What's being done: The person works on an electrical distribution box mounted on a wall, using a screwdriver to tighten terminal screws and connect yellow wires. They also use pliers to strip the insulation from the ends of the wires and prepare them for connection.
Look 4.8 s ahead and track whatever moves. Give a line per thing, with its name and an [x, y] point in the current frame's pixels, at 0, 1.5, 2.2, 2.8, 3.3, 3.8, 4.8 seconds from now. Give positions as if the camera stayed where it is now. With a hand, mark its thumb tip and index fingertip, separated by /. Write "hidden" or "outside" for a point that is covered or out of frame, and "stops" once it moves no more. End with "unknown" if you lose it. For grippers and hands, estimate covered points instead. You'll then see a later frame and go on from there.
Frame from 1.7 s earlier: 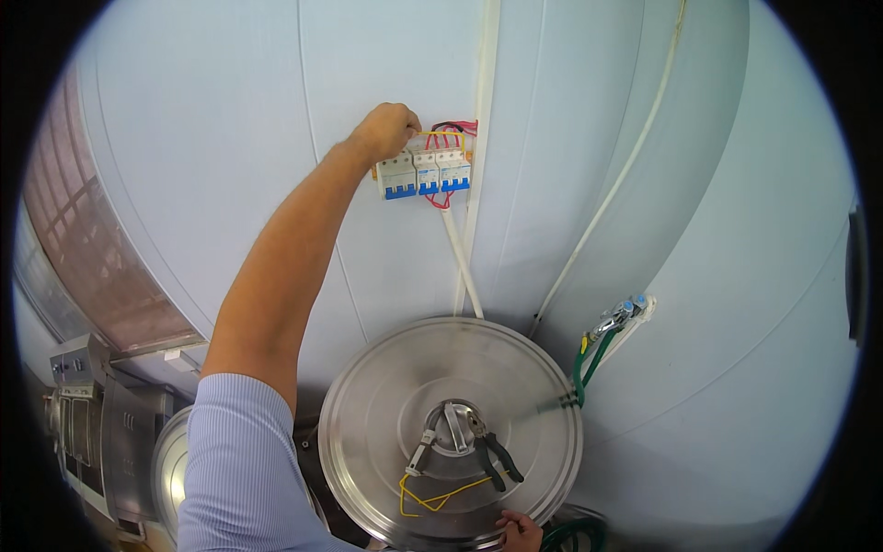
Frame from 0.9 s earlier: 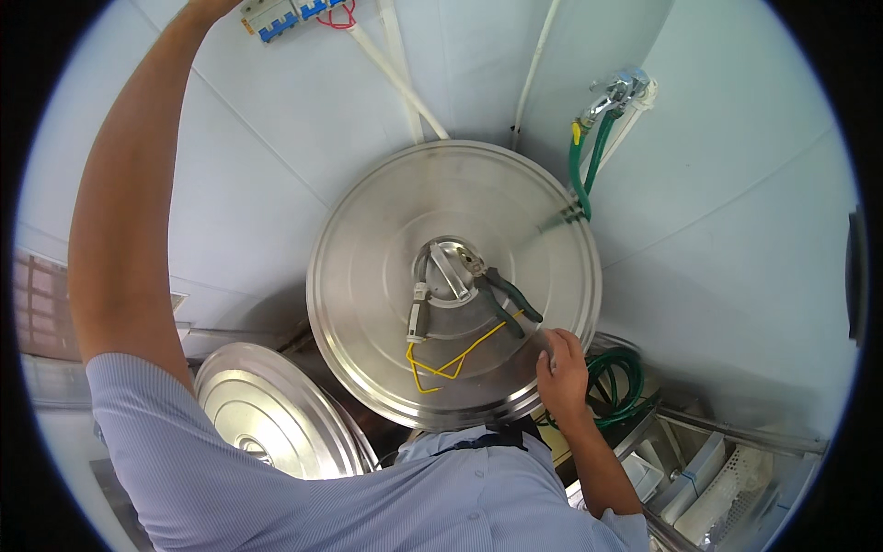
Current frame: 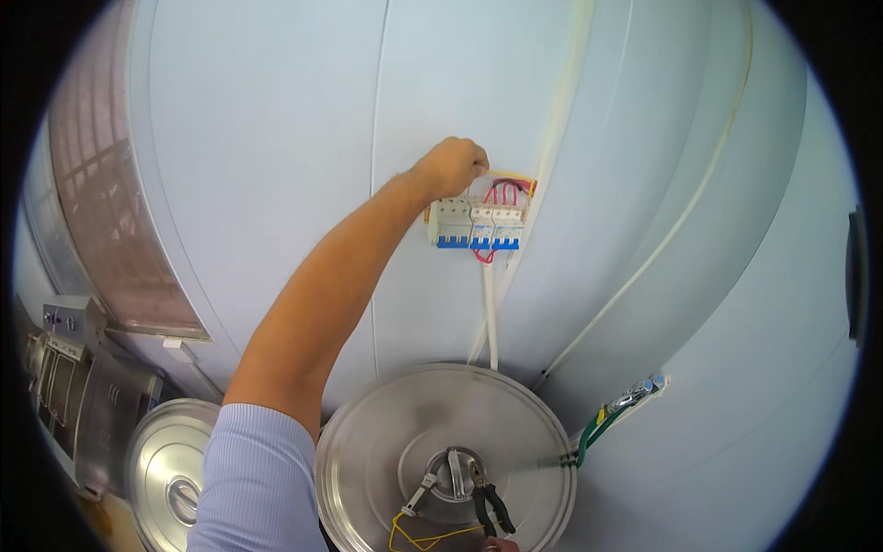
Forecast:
short bent yellow wire: [505, 172] [331, 322] [495, 146] [499, 164] [501, 170] [501, 170] [383, 260]
gray-handled screwdriver: [419, 493] [465, 453] [515, 261] [501, 253] [487, 239] [488, 242] [499, 235]
left hand: [480, 169]/[478, 169] [300, 351]/[307, 350] [466, 153]/[464, 153] [471, 168]/[470, 169] [477, 172]/[475, 174] [476, 170]/[475, 172] [409, 259]/[416, 257]
right hand: [490, 549]/[493, 538] [459, 476]/[465, 459] [519, 277]/[531, 264] [503, 282]/[519, 256] [487, 269]/[495, 246] [488, 267]/[501, 239] [503, 261]/[507, 233]

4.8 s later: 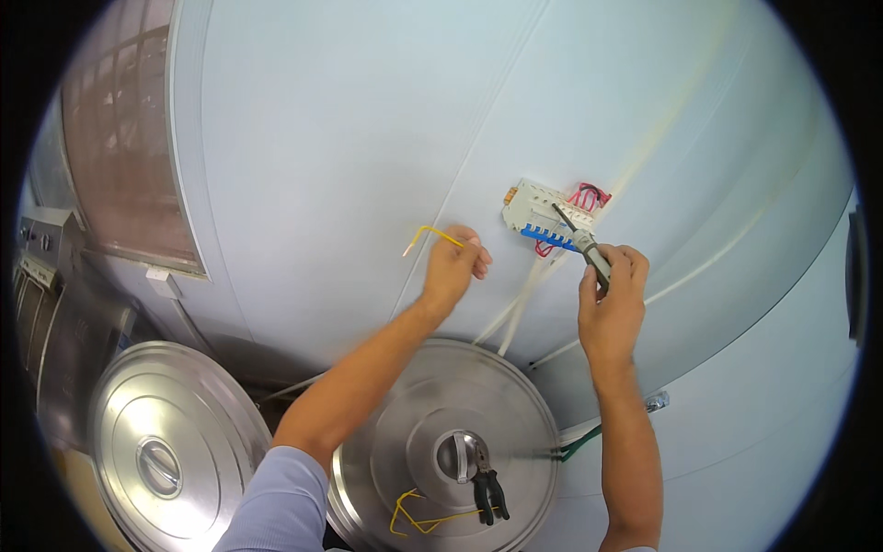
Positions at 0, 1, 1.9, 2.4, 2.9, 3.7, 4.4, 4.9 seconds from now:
short bent yellow wire: [441, 233] [487, 243] [483, 236] [489, 227] [493, 227] [469, 259] [440, 457] [402, 482]
gray-handled screwdriver: [586, 246] [591, 235] [580, 240] [581, 238] [583, 337] [543, 413] [502, 473] [511, 514]
gray three-pole circuit breaker with blue switches: [530, 210] [530, 210] [527, 212] [529, 210] [536, 212] [524, 244] [516, 419] [505, 449]
left hand: [473, 239]/[478, 239] [507, 232]/[526, 230] [502, 227]/[523, 226] [507, 217]/[530, 217] [511, 222]/[531, 223] [492, 249]/[510, 246] [472, 426]/[485, 376] [441, 445]/[451, 413]
right hand: [589, 272]/[601, 249] [602, 256]/[609, 234] [591, 261]/[598, 240] [592, 258]/[599, 237] [584, 265]/[591, 245] [528, 284]/[551, 250] [489, 442]/[517, 396] [486, 468]/[523, 420]

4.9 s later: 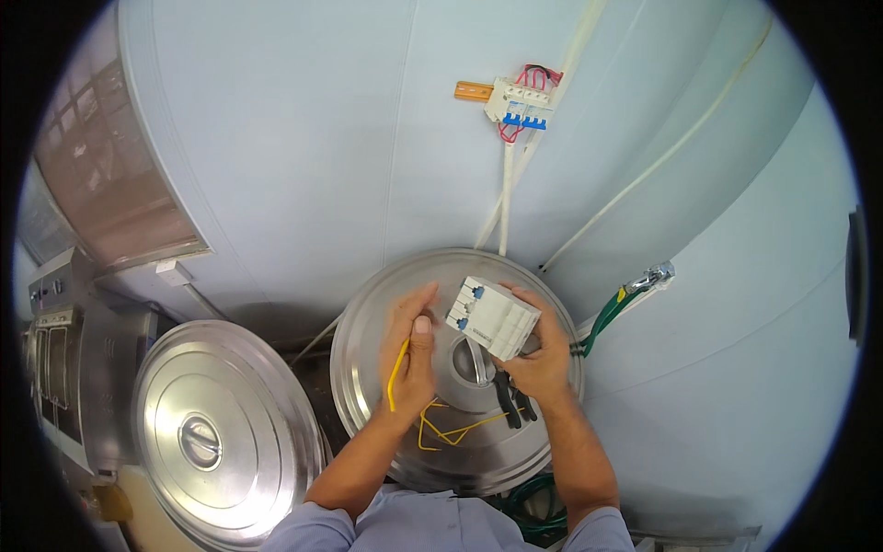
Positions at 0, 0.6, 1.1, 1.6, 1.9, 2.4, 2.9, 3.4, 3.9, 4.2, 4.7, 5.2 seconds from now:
short bent yellow wire: [396, 368] [400, 403] [378, 344] [392, 284] [415, 255] [453, 182] [457, 183] [465, 166] [463, 158] stops
gray-handled screwdriver: [520, 399] [513, 408] [518, 357] [529, 220] [507, 197] [520, 178] [528, 181] stops
gray three-pole circuit breaker with blue switches: [493, 317] [470, 329] [470, 280] [483, 143] [472, 129] [475, 114] [482, 112] [488, 108] stops
left hand: [425, 320]/[433, 289] [435, 343]/[420, 317] [418, 300]/[426, 287] [421, 252]/[428, 225] [430, 213]/[421, 177] [452, 145]/[442, 117] [453, 141]/[446, 119] [468, 138]/[463, 117] stops
right hand: [486, 350]/[511, 291] [475, 352]/[492, 298] [482, 311]/[492, 260] [487, 154]/[497, 133] [473, 136]/[489, 122] [479, 119]/[506, 100] [481, 118]/[513, 104] [479, 113]/[516, 107] [473, 107]/[513, 104] [477, 109]/[516, 99] stops

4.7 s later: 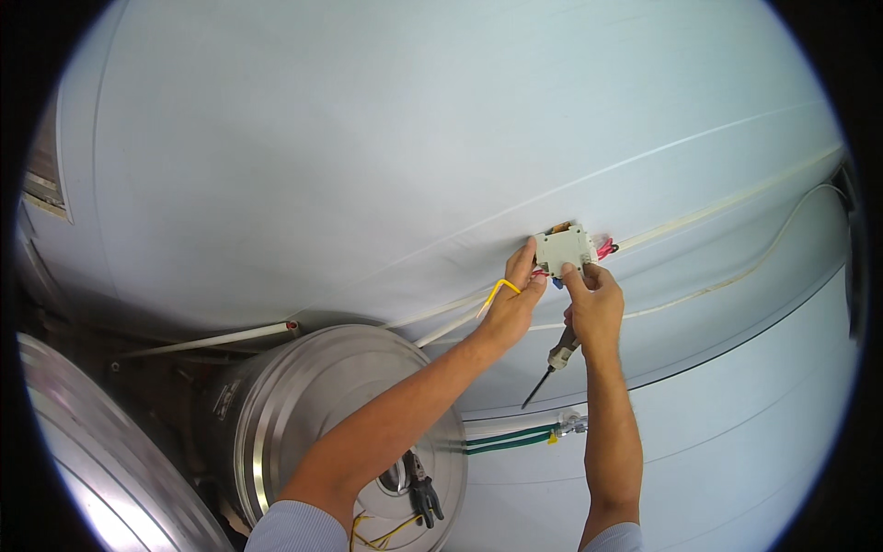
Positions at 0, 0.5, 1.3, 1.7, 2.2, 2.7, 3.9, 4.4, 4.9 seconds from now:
short bent yellow wire: [501, 283] [499, 279] [498, 286] [504, 323] [515, 341] [511, 338] [538, 212] [542, 172] [550, 158]
gray-handled screwdriver: [561, 352] [563, 351] [557, 349] [552, 349] [547, 350] [551, 350] [516, 327] [532, 429] hidden
gray three-pole circuit breaker with blue switches: [563, 253] [564, 250] [565, 248] [569, 257] [569, 256] [569, 253] [556, 230] [539, 219] [525, 197]
left hand: [540, 276]/[532, 241] [542, 273]/[533, 237] [543, 275]/[535, 234] [545, 289]/[538, 241] [549, 301]/[556, 258] [547, 300]/[556, 254] [550, 224]/[539, 231] [553, 208]/[531, 211] [551, 183]/[525, 183]
right hand: [568, 266]/[583, 270] [574, 263]/[585, 269] [578, 261]/[591, 257] [578, 275]/[595, 254] [576, 280]/[592, 260] [578, 274]/[598, 257] [545, 246]/[586, 235] [527, 414]/[546, 387] [482, 550]/[490, 545]

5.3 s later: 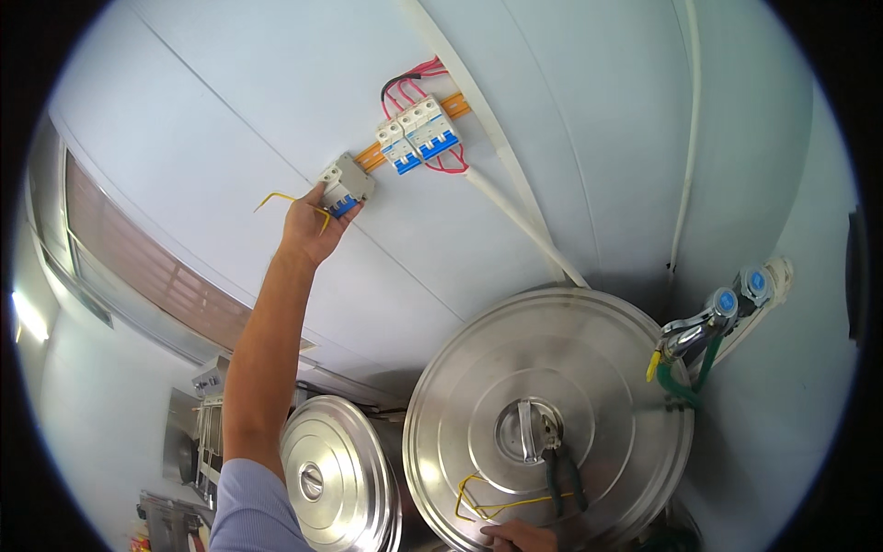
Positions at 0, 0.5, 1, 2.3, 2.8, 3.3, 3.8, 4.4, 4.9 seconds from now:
short bent yellow wire: [292, 199] [286, 200] [287, 203] [284, 197] [308, 185] [365, 155] [380, 140] [377, 142] [340, 179]
gray three-pole circuit breaker with blue switches: [345, 185] [341, 186] [340, 188] [339, 186] [350, 184] [385, 158] [391, 148] [389, 148] [372, 177]
left hand: [318, 184]/[339, 180] [314, 185]/[336, 181] [313, 186]/[336, 183] [317, 186]/[336, 183] [332, 180]/[349, 178] [370, 159]/[395, 161] [382, 153]/[408, 163] [380, 154]/[403, 161] [352, 175]/[374, 177]
right hand: [498, 538]/[486, 528] [532, 532]/[523, 527] [541, 532]/[531, 525] [554, 520]/[542, 517] [573, 512]/[560, 508] [614, 526]/[612, 516] outside outside [612, 522]/[614, 512]

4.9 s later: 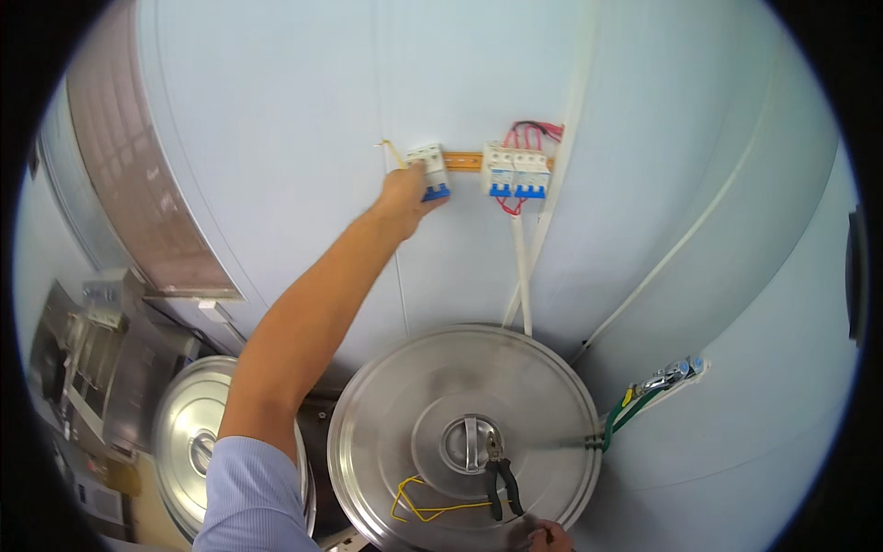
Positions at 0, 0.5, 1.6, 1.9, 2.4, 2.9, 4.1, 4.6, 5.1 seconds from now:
short bent yellow wire: [397, 156] [369, 148] [367, 144] [389, 141] [412, 143] [423, 153] [418, 139] [426, 152] [421, 216]
gray-handled screwdriver: [521, 533] hidden hidden hidden hidden hidden hidden hidden [531, 516]
gray three-pole circuit breaker with blue switches: [429, 172] [416, 170] [414, 166] [435, 166] [451, 169] [463, 169] stops
left hand: [418, 162]/[425, 172] [399, 155]/[405, 165] [397, 149]/[401, 161] [418, 149]/[420, 158] [440, 152]/[442, 163] [450, 156]/[457, 168] [443, 158]/[455, 169] [450, 158]/[462, 179] [435, 213]/[423, 229]
right hand: [542, 528]/[539, 521] [530, 519]/[525, 511] [528, 520]/[520, 513] [527, 521]/[521, 514] [530, 517]/[523, 512] [532, 517]/[527, 511] [529, 518]/[523, 512] [530, 518]/[525, 511] [530, 513]/[529, 506]

